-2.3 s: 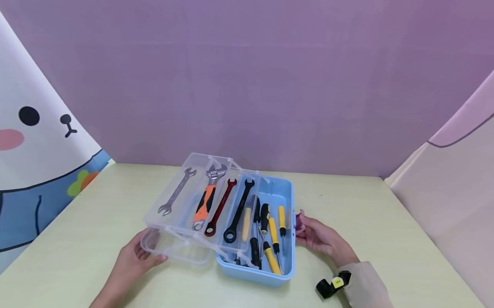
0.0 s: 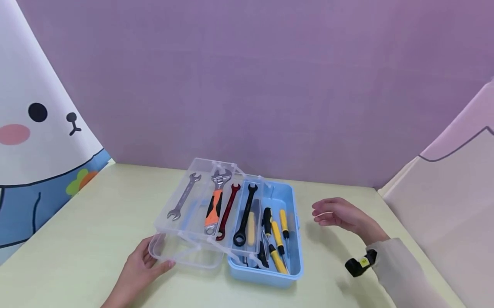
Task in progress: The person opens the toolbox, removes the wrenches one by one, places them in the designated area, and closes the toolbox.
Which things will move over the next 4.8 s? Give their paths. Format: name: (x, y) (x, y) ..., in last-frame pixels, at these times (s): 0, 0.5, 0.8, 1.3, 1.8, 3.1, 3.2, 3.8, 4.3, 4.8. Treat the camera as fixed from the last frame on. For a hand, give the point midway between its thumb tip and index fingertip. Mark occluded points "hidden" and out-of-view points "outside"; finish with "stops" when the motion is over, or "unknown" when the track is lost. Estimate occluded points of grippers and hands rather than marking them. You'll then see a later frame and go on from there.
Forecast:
right hand: (312, 209) (296, 192) (284, 188) (260, 188) (247, 189) (239, 203) (240, 204) (240, 203) (242, 196) (238, 198)

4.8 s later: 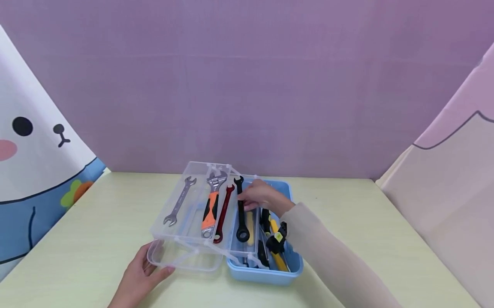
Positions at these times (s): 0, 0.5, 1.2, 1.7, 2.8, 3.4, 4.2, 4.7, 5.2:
black combination wrench: (241, 208) (243, 205) (266, 199) (286, 200) (313, 220) (311, 232) (306, 235) (304, 237) (305, 239)
right hand: (235, 199) (237, 194) (261, 188) (280, 190) (308, 210) (308, 223) (306, 227) (308, 230) (312, 232)

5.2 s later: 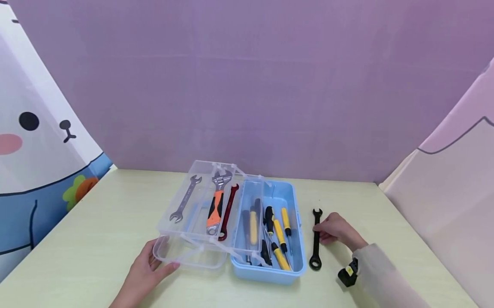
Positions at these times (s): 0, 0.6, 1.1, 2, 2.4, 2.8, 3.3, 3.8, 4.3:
right hand: (315, 233) (316, 233) (317, 223) (291, 194) (278, 188) (265, 186) (246, 186) (235, 193) (232, 195)

